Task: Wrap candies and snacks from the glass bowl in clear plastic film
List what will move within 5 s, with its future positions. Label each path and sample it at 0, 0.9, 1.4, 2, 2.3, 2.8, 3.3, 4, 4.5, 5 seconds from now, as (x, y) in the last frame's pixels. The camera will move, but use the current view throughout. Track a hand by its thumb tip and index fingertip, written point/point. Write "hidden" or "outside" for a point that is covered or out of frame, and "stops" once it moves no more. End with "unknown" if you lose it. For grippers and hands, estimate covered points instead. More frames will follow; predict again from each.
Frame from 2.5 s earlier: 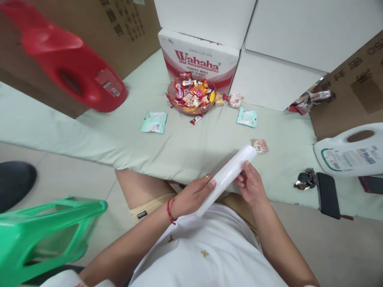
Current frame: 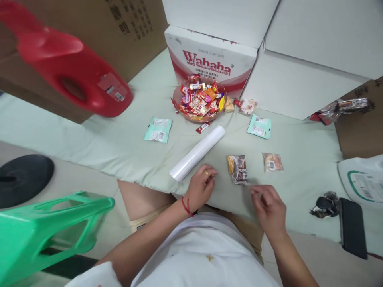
left hand: (213, 177)/(221, 174) (239, 174)/(244, 173) (238, 174)/(243, 174) (230, 171)/(242, 153) (232, 170)/(236, 150) (239, 167)/(240, 161) (227, 165)/(231, 162) (226, 163)/(227, 166) (228, 162)/(229, 167) (227, 161)/(226, 163)
right hand: (252, 192)/(249, 187) (251, 196)/(249, 179) (246, 196)/(238, 190) (240, 166)/(239, 165) (236, 161)/(238, 164) (239, 157)/(240, 158) (242, 173)/(239, 162) (238, 175)/(237, 164) stops

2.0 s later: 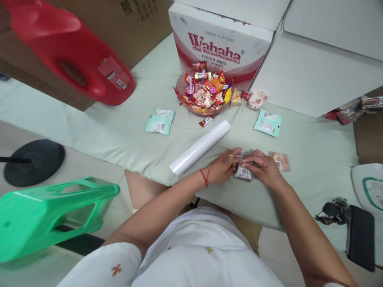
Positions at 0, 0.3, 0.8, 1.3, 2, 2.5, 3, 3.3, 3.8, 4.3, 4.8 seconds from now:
brown and yellow snack packet: (242, 169) (240, 165) (242, 166) (240, 163) (238, 165) (238, 165) (237, 164) (236, 165) (237, 163) (237, 163) (234, 177)
left hand: (232, 169)/(246, 151) (234, 168)/(240, 147) (241, 165)/(243, 159) (229, 162)/(233, 159) (228, 160)/(229, 164) (231, 159)/(231, 165) (229, 158)/(228, 160) (228, 158)/(227, 161) (228, 174)/(236, 160) (216, 175)/(223, 166) (227, 174)/(232, 174)
right hand: (243, 164)/(242, 164) (239, 159)/(241, 162) (242, 155)/(244, 155) (244, 172)/(242, 160) (240, 173)/(240, 162) (240, 173)/(241, 162) (239, 173)/(240, 161) (241, 175)/(243, 161) (234, 179)/(240, 161) (232, 168)/(247, 155) (230, 184)/(238, 165)

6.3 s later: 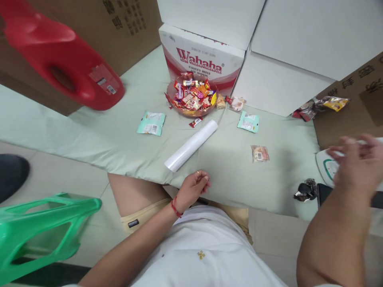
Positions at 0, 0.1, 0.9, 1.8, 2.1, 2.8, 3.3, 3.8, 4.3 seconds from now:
roll of clear plastic film: (191, 146) (191, 146) (190, 146) (190, 146) (191, 148) (192, 146) (205, 153) (216, 167) (212, 167)
brown and yellow snack packet: (335, 103) (335, 103) (335, 103) (308, 119) (300, 138) (302, 112) stops
left hand: (211, 175)/(209, 180) (204, 177)/(206, 180) (171, 162)/(163, 153) (166, 167)/(165, 164) (167, 169)/(165, 164) (159, 166)/(158, 160) (197, 172)/(191, 165) (212, 184)/(208, 180) (204, 182)/(209, 182)
right hand: (346, 140)/(359, 134) (299, 156)/(299, 154) (303, 142)/(305, 140) (305, 126)/(310, 125) (312, 139)/(314, 141) unknown

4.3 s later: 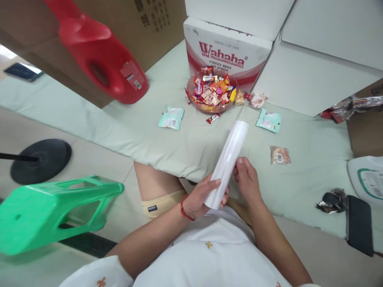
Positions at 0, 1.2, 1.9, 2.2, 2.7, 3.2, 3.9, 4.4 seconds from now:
roll of clear plastic film: (227, 165) (222, 164) (207, 169) (210, 170) (214, 171) (219, 167) (212, 172) (201, 170)
sheet of clear plastic film: hidden hidden (224, 165) (228, 165) (235, 163) (249, 166) (248, 172) (251, 170)
left hand: (223, 179)/(225, 180) (218, 177)/(224, 176) (213, 154)/(212, 158) (219, 157)/(213, 159) (210, 162)/(218, 164) (224, 163)/(220, 159) (219, 162)/(212, 161) (207, 158)/(209, 158)
right hand: (241, 159)/(236, 170) (233, 155)/(231, 161) (233, 151)/(230, 159) (249, 148)/(230, 152) (245, 150)/(242, 160) unknown

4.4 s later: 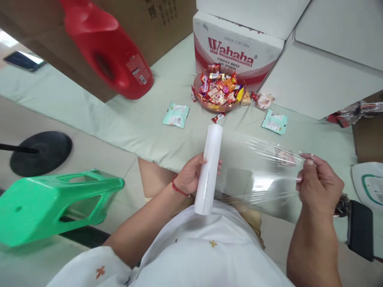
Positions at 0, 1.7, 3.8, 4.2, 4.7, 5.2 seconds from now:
roll of clear plastic film: (208, 170) (201, 158) (181, 149) (186, 141) stops
sheet of clear plastic film: (259, 172) (244, 164) (252, 180) (252, 179) (236, 158) (237, 150)
left hand: (215, 158)/(215, 158) (216, 126)/(214, 116) (195, 120)/(196, 114) (245, 141)/(240, 135) (222, 137)/(221, 140) (222, 126)/(222, 112)
right hand: (309, 159)/(303, 154) (294, 144)/(291, 143) (302, 187)/(300, 189) (266, 159)/(267, 167) (254, 142)/(254, 142) (249, 127)/(249, 128)

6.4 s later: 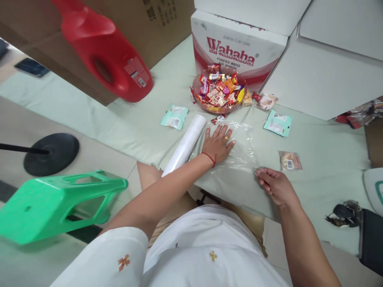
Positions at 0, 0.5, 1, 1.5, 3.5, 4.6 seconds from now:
left hand: (234, 142)/(232, 130) (235, 150)/(234, 135) unknown
right hand: (256, 170)/(260, 177) (261, 178)/(265, 189) (253, 137)/(253, 141) (243, 160)/(239, 157) unknown

